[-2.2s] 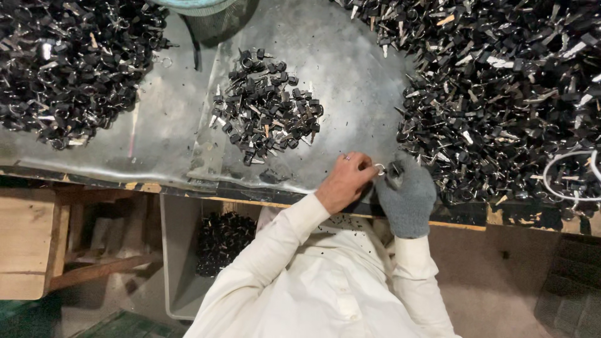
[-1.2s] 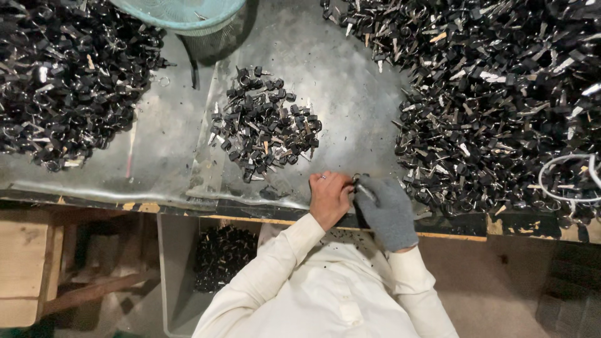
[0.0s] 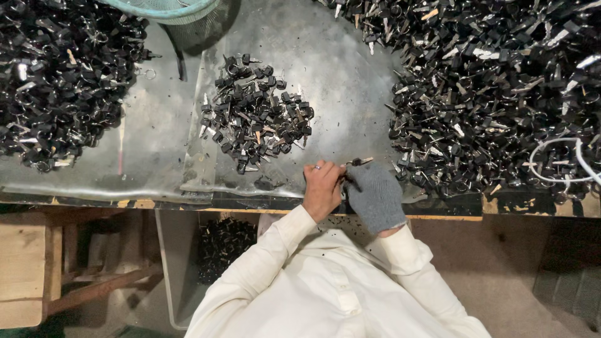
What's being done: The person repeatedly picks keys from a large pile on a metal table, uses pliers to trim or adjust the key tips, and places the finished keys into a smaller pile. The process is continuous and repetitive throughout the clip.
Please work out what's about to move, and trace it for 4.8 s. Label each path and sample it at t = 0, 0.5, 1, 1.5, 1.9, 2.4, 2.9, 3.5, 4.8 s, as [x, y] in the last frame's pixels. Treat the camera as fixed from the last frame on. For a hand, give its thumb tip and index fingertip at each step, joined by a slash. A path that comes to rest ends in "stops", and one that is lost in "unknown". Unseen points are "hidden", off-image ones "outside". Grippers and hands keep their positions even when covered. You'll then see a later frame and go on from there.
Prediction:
small trimming knife with wrapped handle: [351, 182] [353, 188] [353, 198] [344, 197] [370, 184] [374, 195] [375, 180] [356, 179] [347, 189]
pair of black-headed keys on ring: [351, 165] [344, 166] [345, 170] [344, 178] [350, 189] [342, 209] [363, 176] [348, 164] [340, 167]
left hand: [337, 181]/[345, 168] [333, 177]/[338, 159] [336, 182]/[336, 163] [338, 192]/[340, 173] [339, 194]/[346, 180] [348, 217]/[347, 208] [354, 194]/[361, 182] [337, 177]/[342, 170] [332, 179]/[329, 162]
right hand: [346, 181]/[348, 170] [353, 187]/[353, 172] [346, 184]/[345, 172] [345, 194]/[346, 178] [358, 197]/[365, 164] [357, 199]/[365, 172] [357, 181]/[368, 162] [353, 182]/[356, 171] [344, 182]/[344, 169]

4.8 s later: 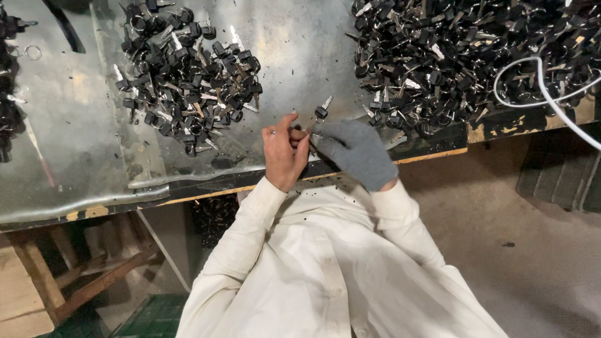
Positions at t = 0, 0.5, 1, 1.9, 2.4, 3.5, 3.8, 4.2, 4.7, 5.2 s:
small trimming knife with wrapped handle: [324, 150] [320, 153] [385, 157] [362, 142] [336, 138] [325, 128] [322, 132] [330, 157] [347, 159] [351, 157]
pair of black-headed keys on ring: [315, 119] [315, 129] [250, 80] [261, 109] stops
pair of black-headed keys on ring: hidden hidden [381, 118] [344, 144] [316, 118] [317, 115] [318, 113] [298, 110] [320, 141] [323, 169]
left hand: [307, 138]/[300, 119] [305, 145]/[297, 124] [261, 78]/[248, 59] [332, 151]/[345, 142] [307, 136]/[312, 128] [303, 136]/[311, 115] [308, 141]/[312, 119] [297, 124]/[291, 107] [310, 154]/[311, 137] [331, 175]/[327, 157]
right hand: [319, 143]/[318, 127] [314, 149]/[314, 130] [406, 142]/[388, 124] [345, 144]/[357, 116] [331, 145]/[337, 125] [324, 144]/[321, 127] [319, 131]/[320, 120] [329, 158]/[328, 140] [340, 154]/[332, 121] [333, 158]/[337, 134]

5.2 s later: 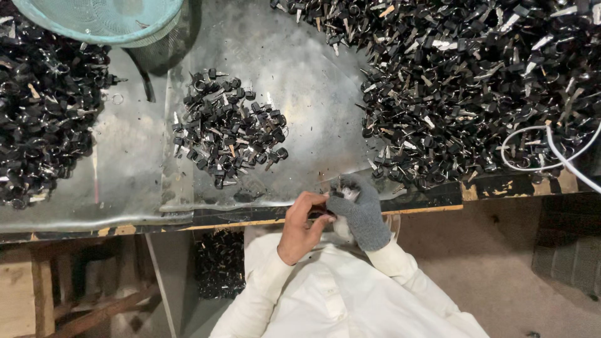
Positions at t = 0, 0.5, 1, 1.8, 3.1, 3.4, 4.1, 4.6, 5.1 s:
small trimming knife with wrapped handle: [347, 202] [334, 194] [321, 188] [323, 179] [313, 198] [327, 207] [348, 171] [353, 169] [323, 184]
pair of black-headed keys on ring: [322, 210] [323, 165] [314, 179] [320, 168] [309, 181] [310, 185] [323, 176] [334, 170] [316, 168]
left hand: [329, 217]/[326, 200] [317, 175]/[316, 166] [309, 192]/[313, 184] [303, 190]/[312, 171] [304, 193]/[302, 174] [305, 197]/[304, 176] [315, 182]/[317, 174] [320, 184]/[326, 174] [306, 182]/[308, 175]
right hand: [331, 202]/[336, 182] [332, 193]/[335, 172] [321, 192]/[318, 177] [320, 194]/[317, 177] [313, 208]/[312, 193] [326, 196]/[321, 186] [332, 177]/[343, 156] [337, 173]/[349, 157] [321, 187]/[324, 173]

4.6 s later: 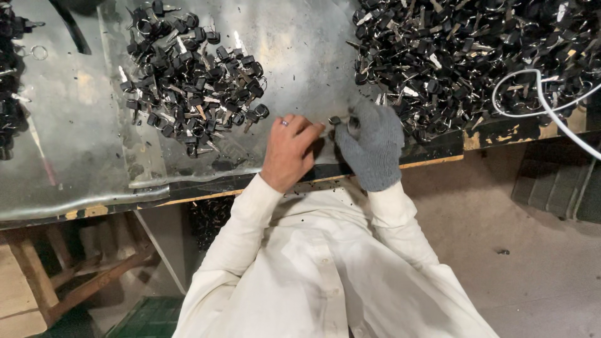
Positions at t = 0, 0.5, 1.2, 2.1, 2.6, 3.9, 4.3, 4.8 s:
small trimming knife with wrapped handle: [355, 125] [320, 144] [320, 150] [324, 152] [338, 156] [361, 128] [343, 148] [343, 140]
pair of black-headed keys on ring: [332, 125] [310, 123] [313, 128] [311, 124] [301, 143] [251, 128] stops
left hand: [316, 143]/[323, 131] [299, 139]/[302, 132] [300, 140]/[304, 133] [292, 145]/[294, 130] [293, 148]/[286, 131] [325, 134]/[334, 119] [316, 144]/[321, 136] [315, 140]/[318, 131]
right hand: [336, 130]/[350, 110] [318, 147]/[321, 131] [315, 150]/[314, 136] [317, 153]/[317, 137] [340, 143]/[333, 129] [351, 141]/[366, 115] [336, 149]/[337, 129] [334, 148]/[341, 135]

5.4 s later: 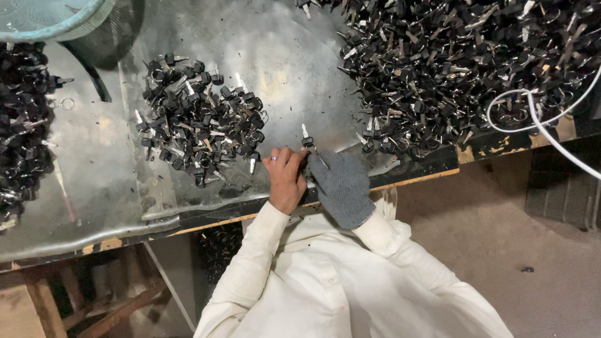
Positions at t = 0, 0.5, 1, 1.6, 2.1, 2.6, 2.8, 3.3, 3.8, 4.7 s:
small trimming knife with wrapped handle: [321, 161] [320, 174] [318, 166] [311, 174] [339, 178] [317, 170] [316, 161] [310, 157] [312, 164] [303, 175]
pair of black-headed keys on ring: [307, 146] [305, 149] [307, 149] [292, 156] [312, 197] [305, 139] [306, 143] [304, 140] [299, 141] [293, 151]
left hand: [297, 169]/[305, 151] [292, 162]/[282, 142] [294, 165]/[291, 151] [291, 173]/[284, 155] [321, 199]/[314, 189] [295, 156]/[295, 148] [295, 160]/[297, 154] [291, 155]/[294, 151] [288, 156]/[284, 139] [289, 164]/[280, 148]
right hand: [319, 176]/[315, 159] [315, 174]/[315, 158] [309, 170]/[306, 158] [305, 177]/[300, 165] [321, 182]/[327, 147] [313, 173]/[317, 152] [312, 164]/[315, 148] [305, 155]/[303, 141] [309, 165]/[308, 150] [298, 172]/[296, 155]

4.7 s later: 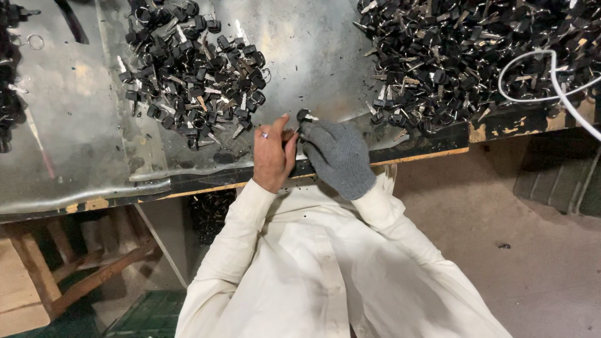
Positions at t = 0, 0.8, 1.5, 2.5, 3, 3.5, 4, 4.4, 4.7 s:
small trimming knife with wrapped handle: [313, 148] [361, 182] [357, 129] [351, 145] [336, 150] [331, 151] [339, 152] [332, 154] [340, 152]
pair of black-headed keys on ring: hidden [395, 79] [344, 132] [328, 122] [327, 124] [326, 124] [321, 113] [325, 123] [323, 123]
left hand: [296, 134]/[287, 116] [378, 98]/[408, 79] [334, 150]/[345, 138] [320, 136]/[322, 128] [315, 140]/[324, 127] [316, 141]/[323, 131] [310, 134]/[313, 113] [315, 143]/[314, 123] [303, 139]/[308, 125]
right hand: [308, 145]/[307, 126] [368, 182]/[353, 159] [352, 140]/[358, 112] [339, 146]/[342, 131] [329, 145]/[330, 133] [332, 149]/[330, 135] [337, 154]/[334, 138] [329, 151]/[329, 133] [333, 151]/[334, 134]

